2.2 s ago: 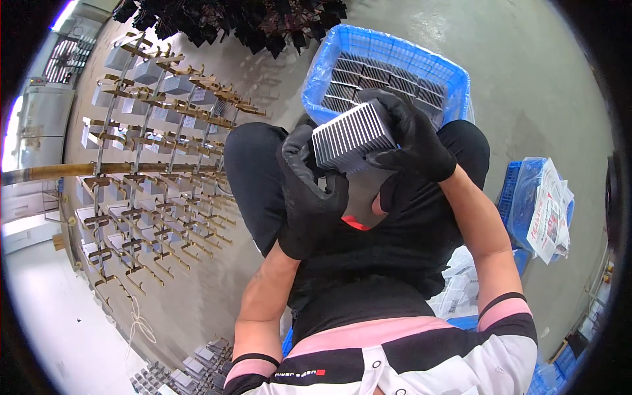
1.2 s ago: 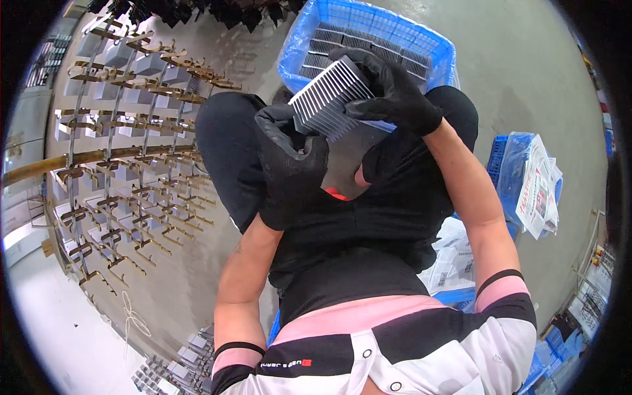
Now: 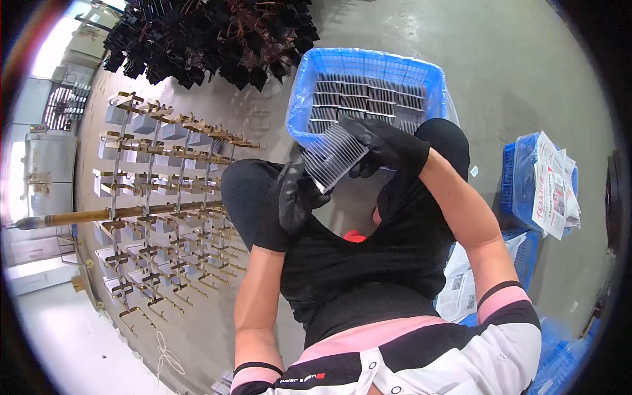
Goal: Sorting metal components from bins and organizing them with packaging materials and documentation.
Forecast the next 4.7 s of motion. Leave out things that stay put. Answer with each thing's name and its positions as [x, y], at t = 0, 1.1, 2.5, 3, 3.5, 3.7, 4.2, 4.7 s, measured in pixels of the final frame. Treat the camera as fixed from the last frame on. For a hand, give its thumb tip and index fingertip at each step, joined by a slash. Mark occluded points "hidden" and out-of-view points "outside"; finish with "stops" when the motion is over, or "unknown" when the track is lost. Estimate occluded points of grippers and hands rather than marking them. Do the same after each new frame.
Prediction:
finned aluminum heat sink: [334, 156] [325, 157] [409, 104] [407, 111] stops
left hand: [296, 162]/[311, 154] [274, 173]/[281, 162] [313, 145]/[306, 132] [315, 148]/[309, 133] [316, 148]/[307, 132] [319, 146]/[311, 132] [317, 144]/[313, 142] [309, 152]/[305, 152]
right hand: [350, 137]/[334, 124] [339, 207]/[310, 178] [415, 115]/[401, 101] [411, 118]/[402, 101] [413, 121]/[405, 110] [412, 132]/[407, 121] [466, 125]/[466, 116] [479, 157]/[484, 147]

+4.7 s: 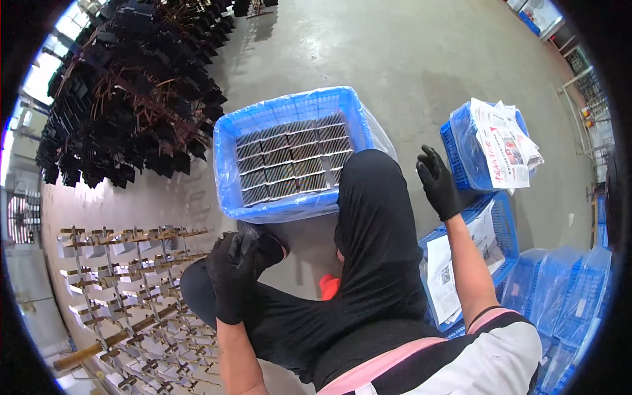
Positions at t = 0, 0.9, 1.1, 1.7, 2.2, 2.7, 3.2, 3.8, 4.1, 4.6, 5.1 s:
bunch of creased newspaper sheets: [454, 265] [454, 265] [454, 265] [454, 265] [454, 265] [454, 265] [454, 265] [475, 260] [473, 260] [474, 260] [484, 261]
left hand: [250, 241]/[247, 240] [278, 249]/[266, 235] [273, 249]/[265, 235] [291, 243]/[284, 227] [277, 246]/[271, 230] [265, 246]/[260, 237] [277, 205]/[277, 199] [288, 158]/[295, 149] [331, 132]/[338, 122] [445, 199]/[453, 189] [460, 272]/[466, 259]
right hand: [421, 164]/[423, 151] [481, 187]/[484, 190] [460, 228]/[463, 231] [422, 252]/[439, 253] [417, 265]/[421, 256] [450, 246]/[465, 238] [441, 292]/[459, 288] [454, 290]/[467, 288] [459, 286]/[459, 285] [454, 278]/[455, 275] [453, 274]/[461, 269]

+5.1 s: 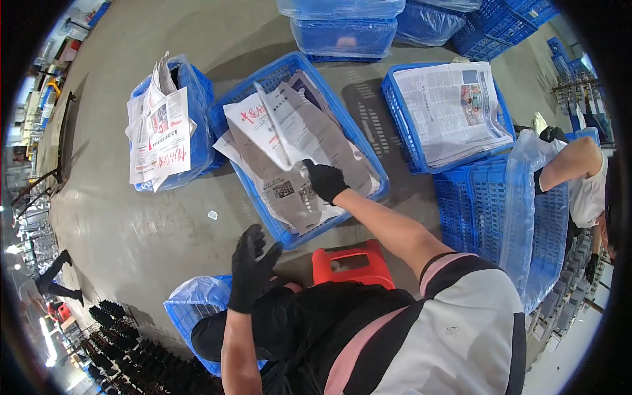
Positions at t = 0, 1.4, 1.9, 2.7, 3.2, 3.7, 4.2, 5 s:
bunch of creased newspaper sheets: [281, 148] [255, 171] [251, 162] [245, 154] [231, 152] [237, 160] [230, 157] [209, 121]
pair of white gloves: hidden hidden hidden hidden [278, 123] [278, 123] [289, 118] [342, 134]
left hand: [272, 245]/[260, 230] [281, 214]/[272, 215] [280, 206]/[271, 201] [273, 189]/[268, 184] [271, 196]/[266, 190] [253, 197]/[253, 204] [251, 207]/[246, 210] [242, 176]/[234, 176]
right hand: [311, 176]/[305, 163] [337, 139]/[330, 125] [315, 158]/[307, 146] [287, 184]/[285, 164] [273, 199]/[269, 170] [290, 149]/[280, 137] [286, 142]/[278, 127] [351, 145]/[349, 129]

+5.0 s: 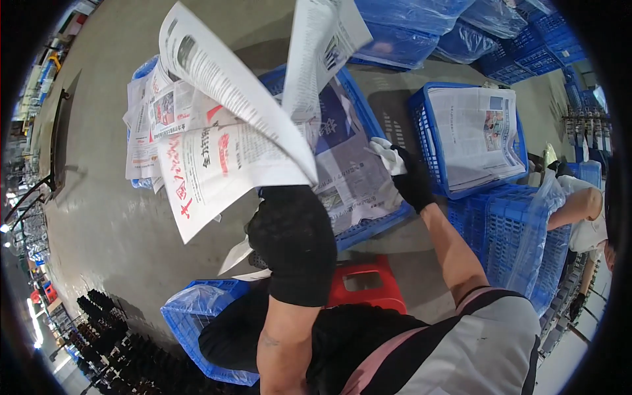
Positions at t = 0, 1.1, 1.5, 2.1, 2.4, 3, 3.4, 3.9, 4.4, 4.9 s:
bunch of creased newspaper sheets: [252, 128] [306, 172] [304, 183] [298, 204] [309, 161] [323, 150] [313, 168] [325, 159] [317, 161] [317, 161]
pair of white gloves: [387, 156] [398, 200] [408, 169] [235, 348] [213, 367] [224, 370] [220, 377] [214, 385] [206, 372] [194, 390]
left hand: [286, 200]/[277, 200] [381, 167]/[350, 137] [342, 239]/[320, 200] [225, 333]/[218, 318] [201, 363]/[196, 349] [212, 370]/[205, 361] [217, 376]/[210, 368] [231, 379]/[213, 376] [210, 356]/[200, 338] [203, 378]/[191, 365]
right hand: [388, 165]/[388, 147] [398, 194]/[398, 175] [405, 183]/[414, 153] [283, 305]/[259, 275] [355, 185]/[371, 157] [375, 162]/[377, 138] [304, 218]/[293, 198] [309, 228]/[296, 210] [262, 286]/[242, 250] [208, 274]/[186, 225]

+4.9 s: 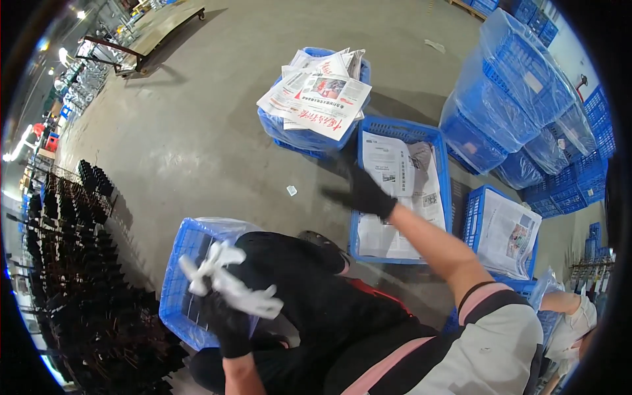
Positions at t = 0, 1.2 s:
pair of white gloves: [228, 279] [225, 166]
folded newspaper with red masthead: [318, 101] [375, 84]
left hand: [218, 289]/[211, 269] [219, 156]/[218, 156]
right hand: [323, 194]/[328, 153] [399, 100]/[402, 93]

